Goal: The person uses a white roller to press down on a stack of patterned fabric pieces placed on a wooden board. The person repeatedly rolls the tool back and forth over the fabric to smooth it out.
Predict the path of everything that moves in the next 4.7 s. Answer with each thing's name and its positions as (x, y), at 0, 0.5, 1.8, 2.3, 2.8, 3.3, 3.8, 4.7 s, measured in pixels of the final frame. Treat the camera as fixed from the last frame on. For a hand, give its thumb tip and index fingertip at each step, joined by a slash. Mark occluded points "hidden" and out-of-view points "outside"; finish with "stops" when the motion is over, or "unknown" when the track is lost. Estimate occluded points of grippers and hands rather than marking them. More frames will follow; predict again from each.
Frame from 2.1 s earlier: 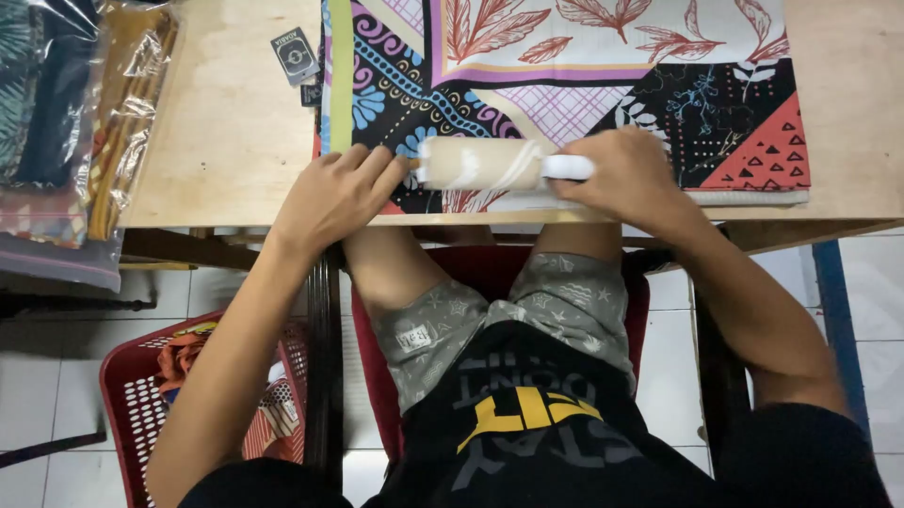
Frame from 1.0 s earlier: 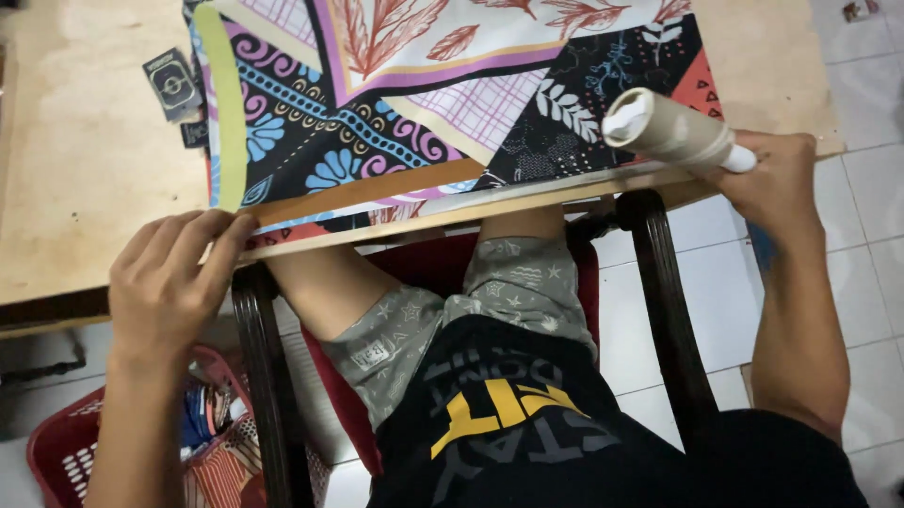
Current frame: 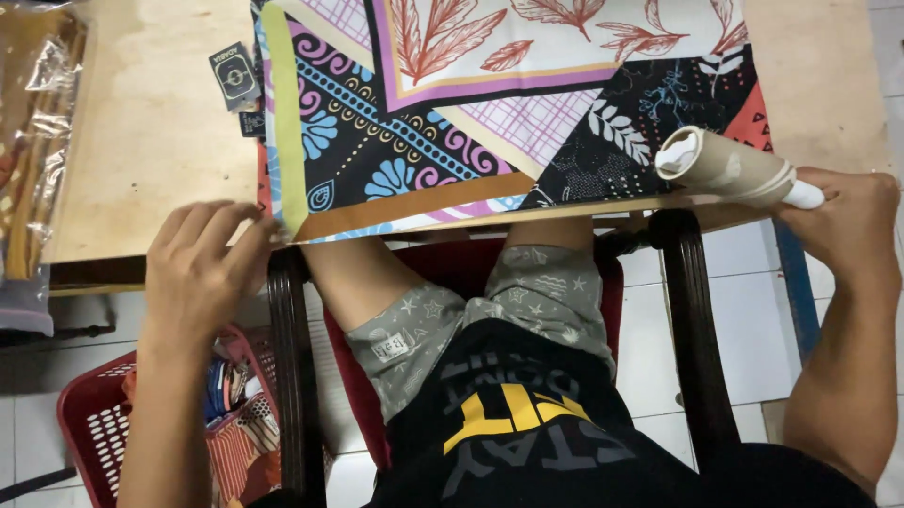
lint roller with white handle: (734, 169) (641, 73) outside (139, 60) (390, 99) (383, 157) (164, 205) (574, 167)
left hand: (263, 219)/(269, 225) (416, 49)/outside (429, 29)/(409, 31) (168, 102)/(156, 105) (380, 159)/(368, 170) (382, 227)/(361, 246) (187, 276)/(209, 299) (376, 117)/(361, 54)
right hand: (775, 192)/(786, 190) (647, 165)/(657, 177) (496, 8)/outside (500, 10)/outside (506, 10)/outside (511, 12)/outside outside (586, 235)/(616, 238)

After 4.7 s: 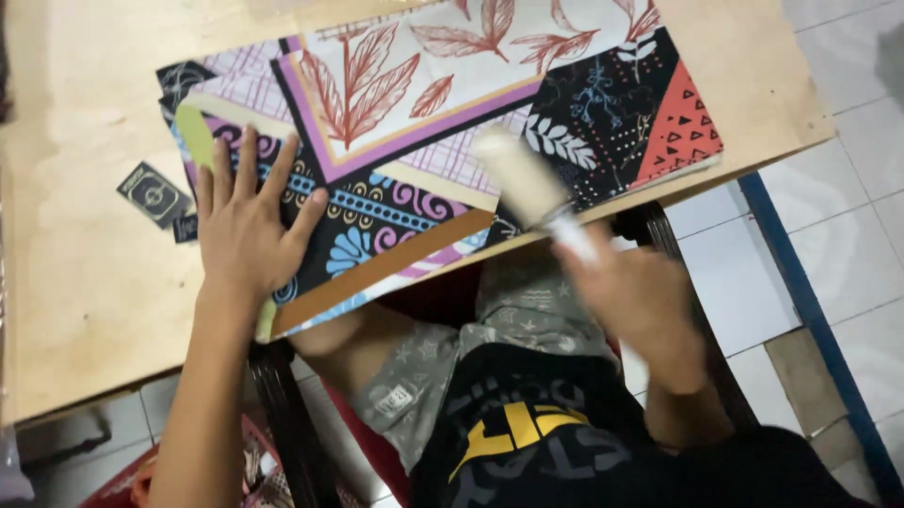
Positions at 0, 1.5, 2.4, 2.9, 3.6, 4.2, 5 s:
lint roller with white handle: (531, 189) (458, 63) (538, 6) (551, 12) (286, 55) (377, 66) (233, 101)
left hand: (322, 193)/(292, 133) (319, 195)/(277, 134) (318, 102)/(269, 56) (433, 82)/(438, 110) (305, 127)/(297, 129) (383, 122)/(366, 135) (264, 145)/(303, 159)
right hand: (560, 255)/(589, 248) (491, 118)/(524, 108) (559, 60)/(590, 87) (579, 72)/(567, 99) (524, 29)/outside (528, 28)/outside (427, 104)/(407, 89)

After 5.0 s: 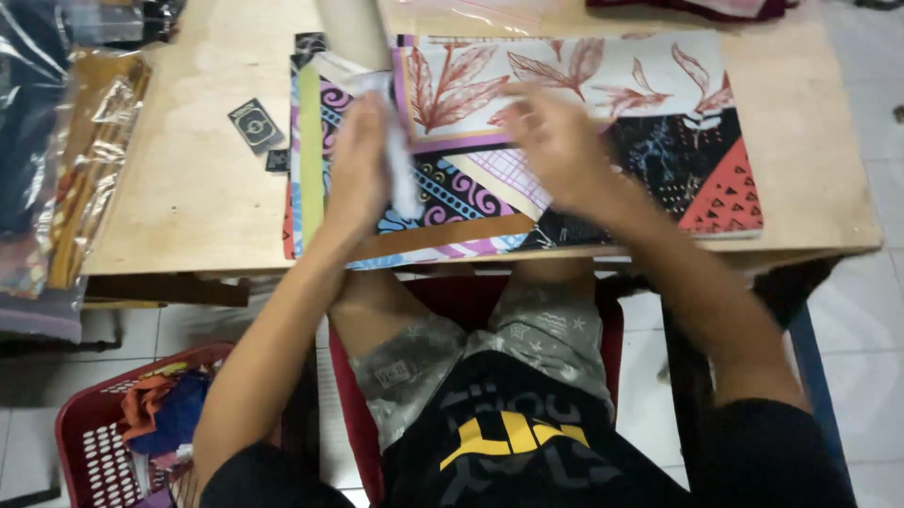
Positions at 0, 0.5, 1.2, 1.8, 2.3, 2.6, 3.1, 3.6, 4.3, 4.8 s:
lint roller with white handle: (364, 63) (473, 63) (561, 89) (712, 96) (806, 161) (580, 202) (725, 197) (841, 219) (575, 208) (323, 224)
left hand: (375, 103)/(398, 126) (393, 128)/(369, 70) (377, 123)/(354, 68) (376, 122)/(353, 68) (378, 121)/(351, 69) (369, 121)/(344, 73) (371, 117)/(342, 69) (371, 118)/(339, 69) (564, 274)/(534, 279) (336, 296)/(314, 307)
right hand: (511, 111)/(497, 96) (504, 134)/(525, 130) (587, 169)/(627, 155) (704, 177)/(746, 184) (799, 205)/(827, 242) (609, 282)/(642, 285) (737, 299)/(764, 299) (846, 290)/(851, 316) (629, 308)/(580, 326) (624, 174)/(640, 124)

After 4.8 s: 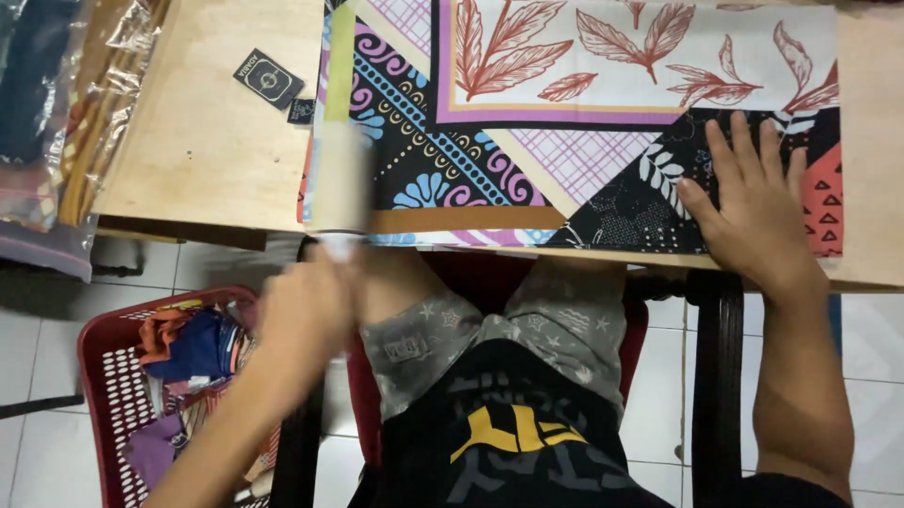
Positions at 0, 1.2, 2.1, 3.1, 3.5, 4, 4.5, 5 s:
lint roller with white handle: (340, 190) (481, 18) (577, 34) (787, 52) (849, 135) (792, 36) (824, 88) (807, 145)
left hand: (348, 269)/(323, 277) (475, 85)/(457, 106) (557, 101)/(572, 129) (412, 25)/outside (407, 26)/outside (405, 30)/outside (410, 25)/outside (401, 29)/outside
right hand: (683, 180)/(713, 121) (681, 182)/(707, 122) (538, 171)/(521, 118) (750, 130)/(774, 190) (817, 197)/(841, 246) (780, 98)/(802, 146) (809, 143)/(826, 201) (803, 219)/(816, 250)

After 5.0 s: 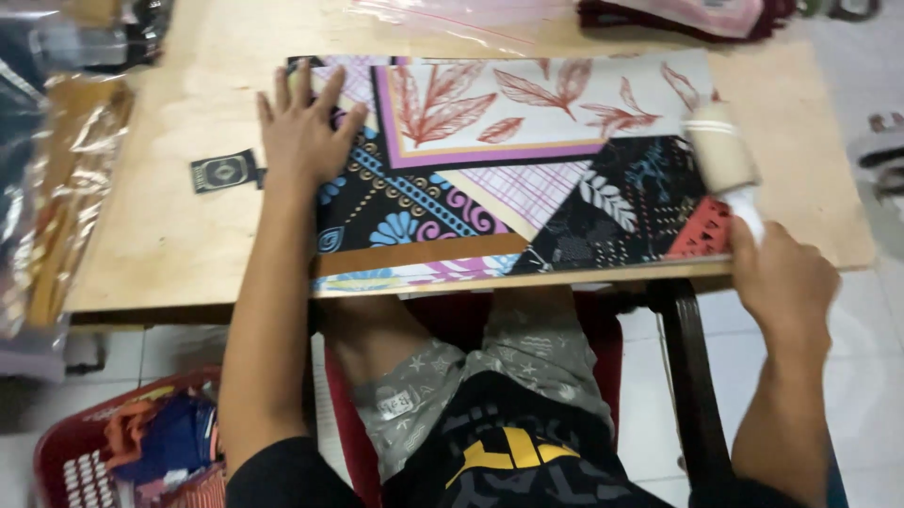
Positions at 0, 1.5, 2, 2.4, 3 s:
lint roller with white handle: (725, 158) (675, 193) (773, 189) (704, 218) (734, 205)
right hand: (736, 219)/(755, 244) (700, 255)/(728, 289) (779, 255)/(799, 281) (714, 291)/(730, 291) (731, 279)/(748, 285)

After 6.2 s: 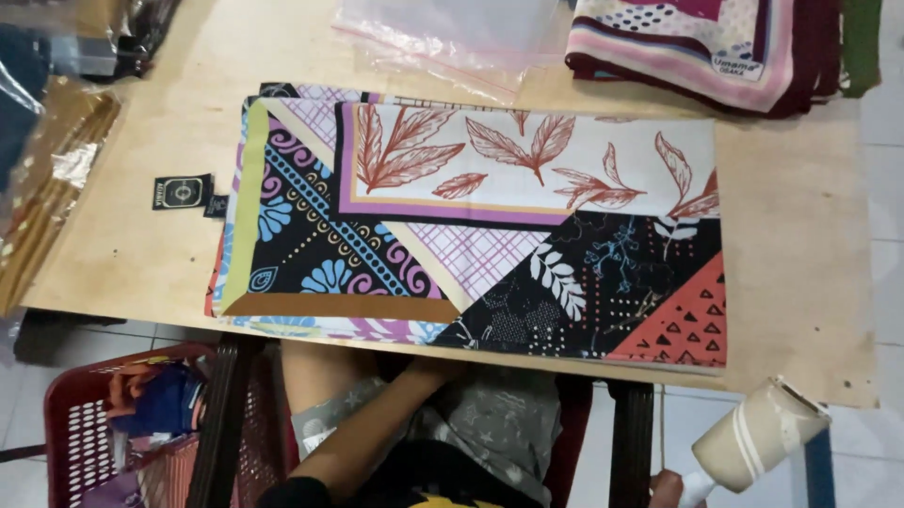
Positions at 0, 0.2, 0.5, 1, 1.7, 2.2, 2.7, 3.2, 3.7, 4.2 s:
lint roller with white handle: hidden (756, 435) (739, 431) (723, 416) (725, 418) (722, 420) (727, 423) (731, 424) (671, 385) (599, 335)
left hand: (424, 371)/(424, 352) (420, 350)/(424, 328) (410, 329)/(425, 305) (447, 412)/(452, 364) (446, 367)/(442, 344) (444, 378)/(440, 342) (436, 331)/(432, 316) (442, 400)/(443, 378) (448, 330)/(457, 316) (436, 330)/(444, 316)

